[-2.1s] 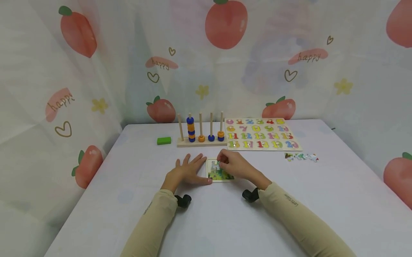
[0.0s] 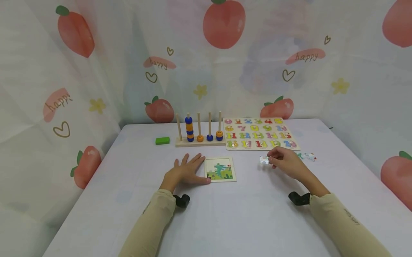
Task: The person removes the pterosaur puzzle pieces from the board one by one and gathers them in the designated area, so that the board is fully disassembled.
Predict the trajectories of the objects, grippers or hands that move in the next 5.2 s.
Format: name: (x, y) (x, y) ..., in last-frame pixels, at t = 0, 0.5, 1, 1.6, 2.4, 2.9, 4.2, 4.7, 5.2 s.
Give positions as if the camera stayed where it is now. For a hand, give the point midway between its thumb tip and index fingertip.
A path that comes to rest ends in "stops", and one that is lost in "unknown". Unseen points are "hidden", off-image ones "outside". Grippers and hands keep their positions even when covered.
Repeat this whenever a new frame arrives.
pale blue and white puzzle piece: (264, 161) (277, 163) (289, 162) (290, 164) stops
right hand: (274, 157) (287, 159) (299, 161) (300, 163) (306, 163) (297, 159) (250, 157) (235, 160) (228, 163)

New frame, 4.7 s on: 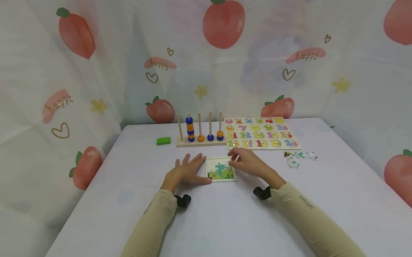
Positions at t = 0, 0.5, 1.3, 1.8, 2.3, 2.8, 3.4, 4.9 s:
teal pterosaur body puzzle piece: (220, 168) (220, 168) (220, 168) (220, 168) (220, 168) (220, 168) (224, 165) (257, 157)
right hand: (236, 160) (228, 162) (226, 168) (227, 167) (226, 166) (227, 163) (231, 161) (265, 154)

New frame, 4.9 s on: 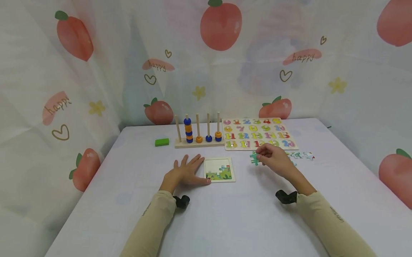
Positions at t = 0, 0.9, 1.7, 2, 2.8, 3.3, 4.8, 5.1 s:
teal pterosaur body puzzle piece: (255, 158) (280, 158) (299, 158) (301, 160) (302, 163) stops
right hand: (262, 154) (288, 153) (308, 154) (312, 157) (312, 161) (313, 162) (268, 156) (255, 158)

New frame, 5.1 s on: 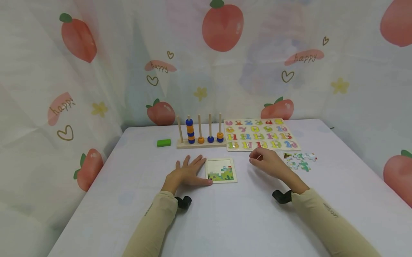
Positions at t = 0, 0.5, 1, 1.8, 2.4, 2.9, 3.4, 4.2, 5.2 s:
blue-green puzzle piece with red spot: (227, 169) (227, 169) (227, 169) (227, 169) (227, 170) (227, 170) (230, 166) (253, 160) (281, 157)
right hand: (257, 159) (241, 164) (236, 169) (237, 171) (236, 170) (237, 169) (240, 166) (260, 158) (291, 154)

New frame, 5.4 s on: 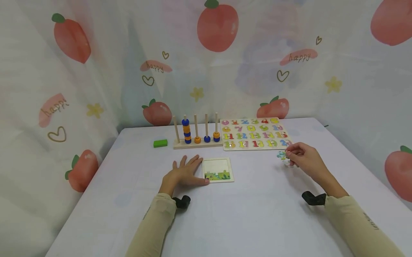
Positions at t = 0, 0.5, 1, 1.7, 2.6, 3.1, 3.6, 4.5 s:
blue-green puzzle piece with red spot: (283, 155) (297, 156) (310, 157) (311, 162) stops
right hand: (292, 151) (306, 150) (320, 153) (324, 159) (324, 161) (320, 154) (300, 150) (259, 151)

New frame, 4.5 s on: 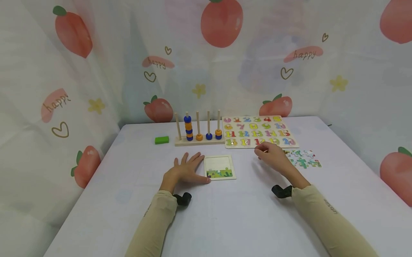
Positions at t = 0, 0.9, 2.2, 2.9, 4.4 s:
green corner puzzle piece with dark patch: (211, 173) (211, 173) (211, 173) (210, 173) (225, 170)
right hand: (261, 150) (232, 159) (218, 174) (218, 170) (232, 165)

